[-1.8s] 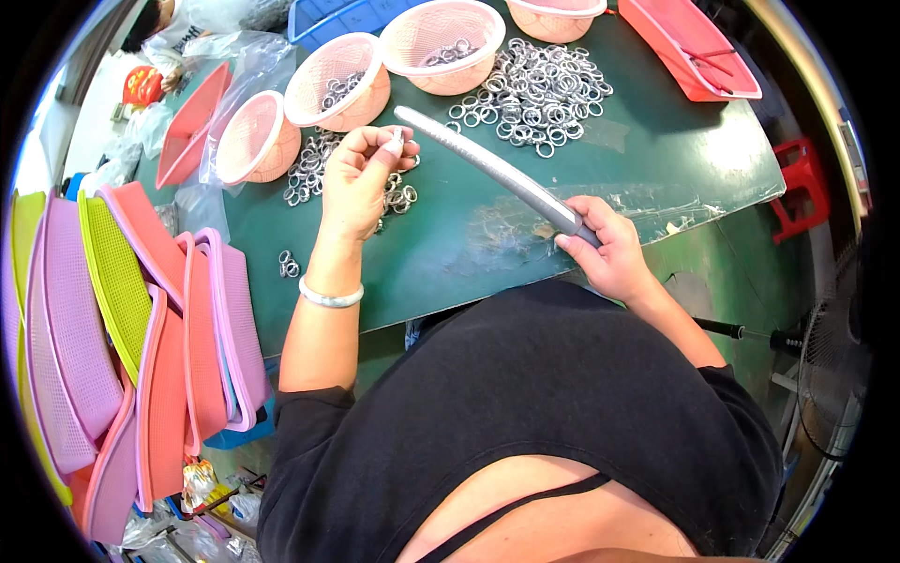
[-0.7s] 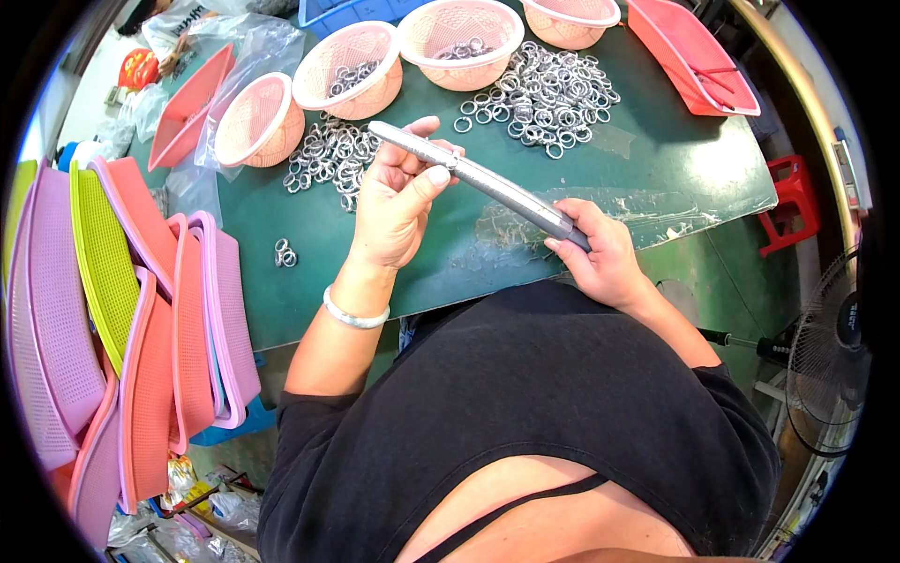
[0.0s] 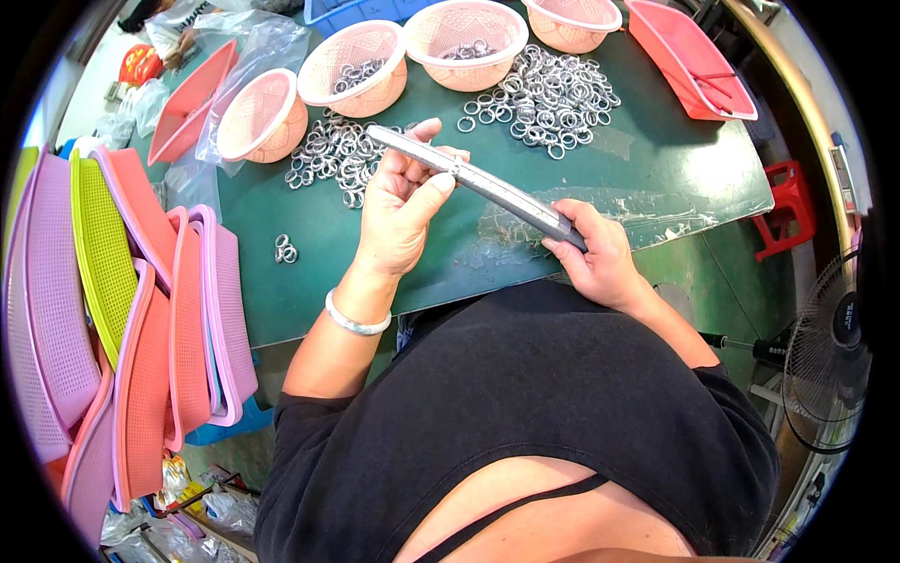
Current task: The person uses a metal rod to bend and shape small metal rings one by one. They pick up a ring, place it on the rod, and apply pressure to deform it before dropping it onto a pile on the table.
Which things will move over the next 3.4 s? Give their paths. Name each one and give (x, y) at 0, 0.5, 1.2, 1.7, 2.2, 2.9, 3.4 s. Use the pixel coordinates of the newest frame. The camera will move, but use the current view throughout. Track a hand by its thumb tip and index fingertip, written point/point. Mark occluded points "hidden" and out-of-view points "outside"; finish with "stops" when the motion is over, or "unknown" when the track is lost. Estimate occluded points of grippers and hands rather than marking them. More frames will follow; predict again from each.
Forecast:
tapered metal rod: (480, 182) (488, 171) (499, 174) (491, 178) (483, 182) (480, 193) (510, 157)
small silver ring: (457, 167) (300, 51) hidden hidden hidden hidden hidden
small silver ring: hidden hidden (418, 158) (400, 136) (449, 163) (449, 176) hidden
left hand: (447, 178)/(434, 127) (300, 58)/(290, 47) (419, 160)/(416, 156) (386, 141)/(388, 127) (453, 181)/(442, 141) (447, 189)/(454, 162) (310, 66)/(287, 48)

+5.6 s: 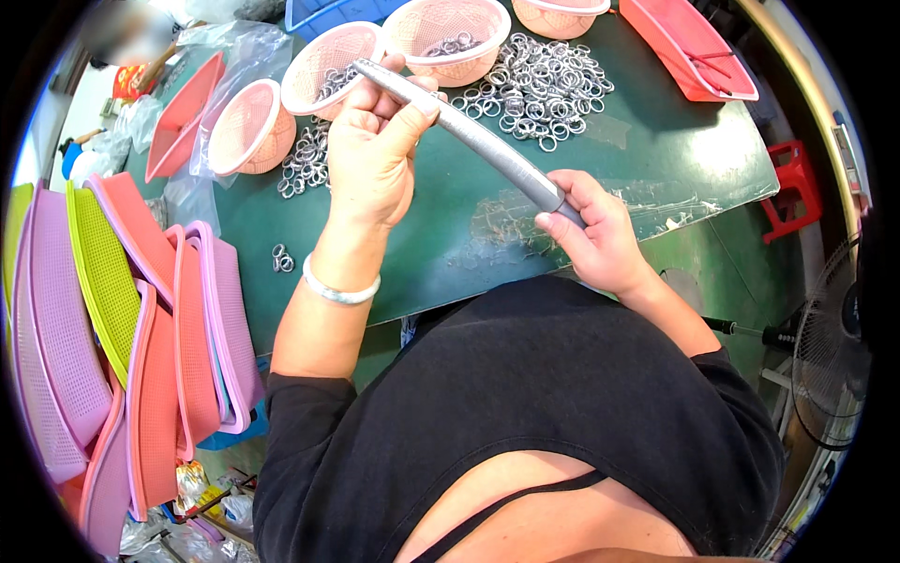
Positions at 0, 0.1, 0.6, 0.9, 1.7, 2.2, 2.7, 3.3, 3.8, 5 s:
tapered metal rod: (475, 135) (478, 138) (490, 155) (508, 146) (502, 155) (496, 162) (493, 173) (492, 174) (477, 173) (454, 150)
small silver ring: (435, 107) (441, 112) (308, 58) hidden hidden hidden hidden hidden hidden hidden
small silver ring: hidden hidden hidden hidden (382, 123) (388, 118) (390, 117) (392, 126) (395, 138) (338, 113)
left hand: (431, 103)/(409, 58) (428, 109)/(422, 72) (307, 62)/(310, 55) (347, 78)/(335, 64) (370, 108)/(385, 122) (376, 124)/(389, 120) (377, 122)/(383, 106) (382, 130)/(372, 95) (385, 139)/(379, 90) (341, 117)/(351, 99)
right hand: (544, 220)/(543, 187) (548, 217)/(550, 185) (553, 226)/(556, 196) (556, 221)/(557, 198) (552, 227)/(554, 202) (555, 232)/(556, 206) (553, 235)/(554, 209) (549, 239)/(553, 210) (543, 240)/(547, 207) (529, 218)/(532, 182)

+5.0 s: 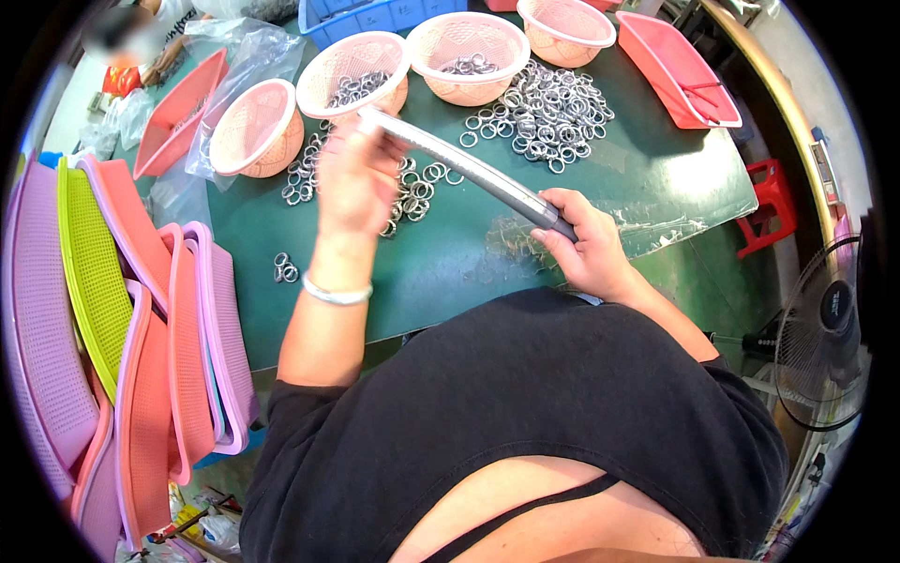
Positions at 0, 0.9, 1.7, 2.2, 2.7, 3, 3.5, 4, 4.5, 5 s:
tapered metal rod: (472, 167) (509, 163) (491, 181) (481, 182) (480, 179) (505, 162) (522, 151) (499, 173) (493, 178) (488, 181)
small silver ring: (454, 176) (460, 177) (404, 120) (477, 174) (474, 170) (365, 60) hidden hidden hidden hidden
small silver ring: hidden hidden hidden hidden hidden hidden hidden (401, 106) (457, 146) (483, 171)
left hand: (371, 124)/(381, 107) (454, 182)/(445, 172) (402, 131)/(400, 127) (478, 192)/(477, 145) (467, 186)/(471, 160) (367, 70)/(375, 60) (437, 170)/(421, 147) (393, 114)/(404, 104) (446, 153)/(463, 130) (475, 184)/(491, 159)
right hand: (541, 235)/(546, 201) (553, 240)/(556, 212) (550, 247)/(554, 219) (542, 246)/(547, 215) (543, 242)/(550, 211) (555, 235)/(561, 206) (559, 232)/(564, 206) (551, 243)/(556, 214) stops

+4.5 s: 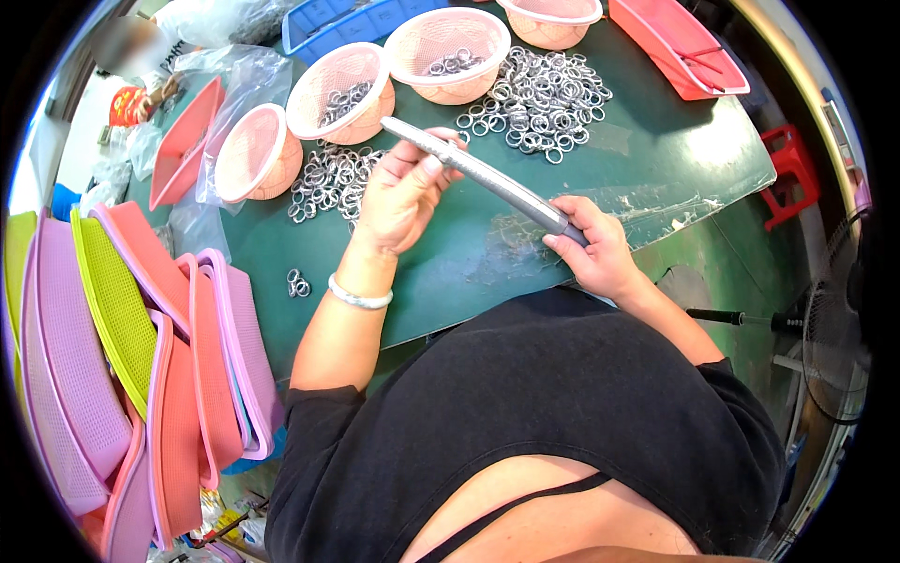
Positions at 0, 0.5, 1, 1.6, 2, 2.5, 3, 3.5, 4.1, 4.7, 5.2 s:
tapered metal rod: (488, 176) (482, 180) (489, 173) (522, 149) (509, 166) (501, 178) (492, 183) (490, 190) (474, 196) (452, 222) (430, 247)
small silver ring: (442, 151) (471, 173) (476, 166) hidden hidden hidden hidden hidden hidden hidden hidden
small silver ring: (430, 177) (430, 177) (430, 177) (430, 177) (434, 152) (404, 131) (447, 163) (453, 178) (429, 188) (405, 223) (382, 256)
left hand: (431, 159)/(447, 134) (463, 188)/(478, 160) (461, 168)/(472, 147) (436, 144)/(412, 137) (432, 153)/(419, 158) (400, 138)/(395, 137) (447, 177)/(422, 121) (456, 195)/(433, 125) (434, 211)/(408, 140) (407, 235)/(405, 204) (379, 263)/(375, 235)
right hand: (550, 239)/(554, 208) (550, 239)/(555, 206) (554, 235)/(560, 203) (569, 226)/(573, 198) (565, 233)/(569, 204) (562, 240)/(566, 209) (557, 245)/(561, 211) (559, 246)/(563, 214) (549, 253)/(551, 219) (534, 267)/(532, 236) (517, 280)/(510, 250)

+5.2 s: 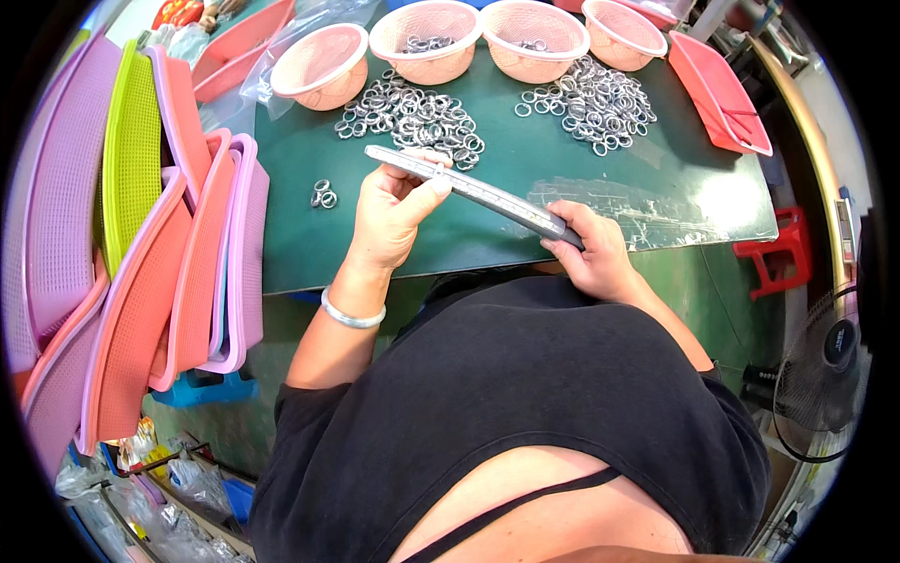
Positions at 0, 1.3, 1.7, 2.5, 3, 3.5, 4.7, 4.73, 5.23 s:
tapered metal rod: (477, 190) (506, 186) (508, 190) (509, 190) (494, 196) (506, 176) (521, 164) stops
small silver ring: (440, 175) hidden hidden (357, 190) stops
small silver ring: hidden (408, 137) (417, 144) (483, 176) hidden hidden hidden hidden hidden
left hand: (435, 181)/(437, 157) (397, 133)/(409, 126) (403, 140)/(430, 133) (479, 188)/(482, 166) (456, 193)/(457, 164) (394, 100)/(400, 86) (414, 108)/(426, 100) (413, 107)/(424, 99) (418, 109)/(428, 93)
right hand: (548, 243)/(552, 211) (570, 243)/(571, 215) (567, 245)/(570, 217) (571, 251)/(573, 220) (554, 247)/(556, 214) (563, 238)/(568, 208) stops

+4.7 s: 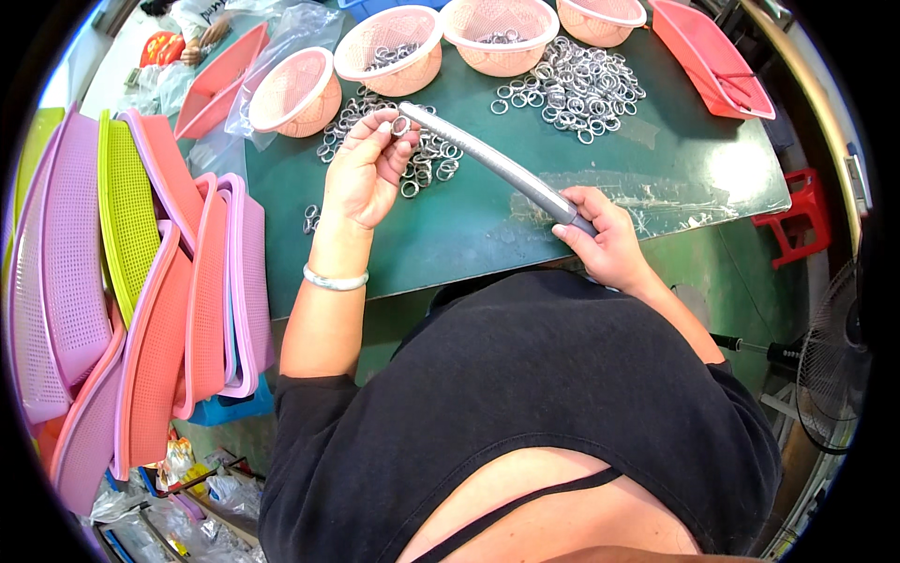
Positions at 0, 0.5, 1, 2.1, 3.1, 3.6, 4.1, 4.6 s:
tapered metal rod: (502, 165) (498, 171) (490, 179) (484, 175) (452, 188) (452, 195) (448, 203) (457, 203)
small silver ring: (399, 125) (396, 125) (407, 140) (442, 159) (402, 171) (404, 185) (398, 195) (408, 191)
left hand: (382, 125)/(392, 115) (386, 127)/(393, 109) (409, 151)/(359, 91) (439, 173)/(443, 147) (395, 180)/(398, 159) (415, 201)/(406, 166) (407, 207)/(397, 176) (409, 189)/(412, 177)
right hand: (559, 229)/(560, 201) (557, 233)/(560, 203) (554, 238)/(554, 209) (554, 234)/(556, 202) (536, 244)/(532, 207) (537, 243)/(533, 208) (537, 249)/(531, 213) (542, 253)/(533, 226)

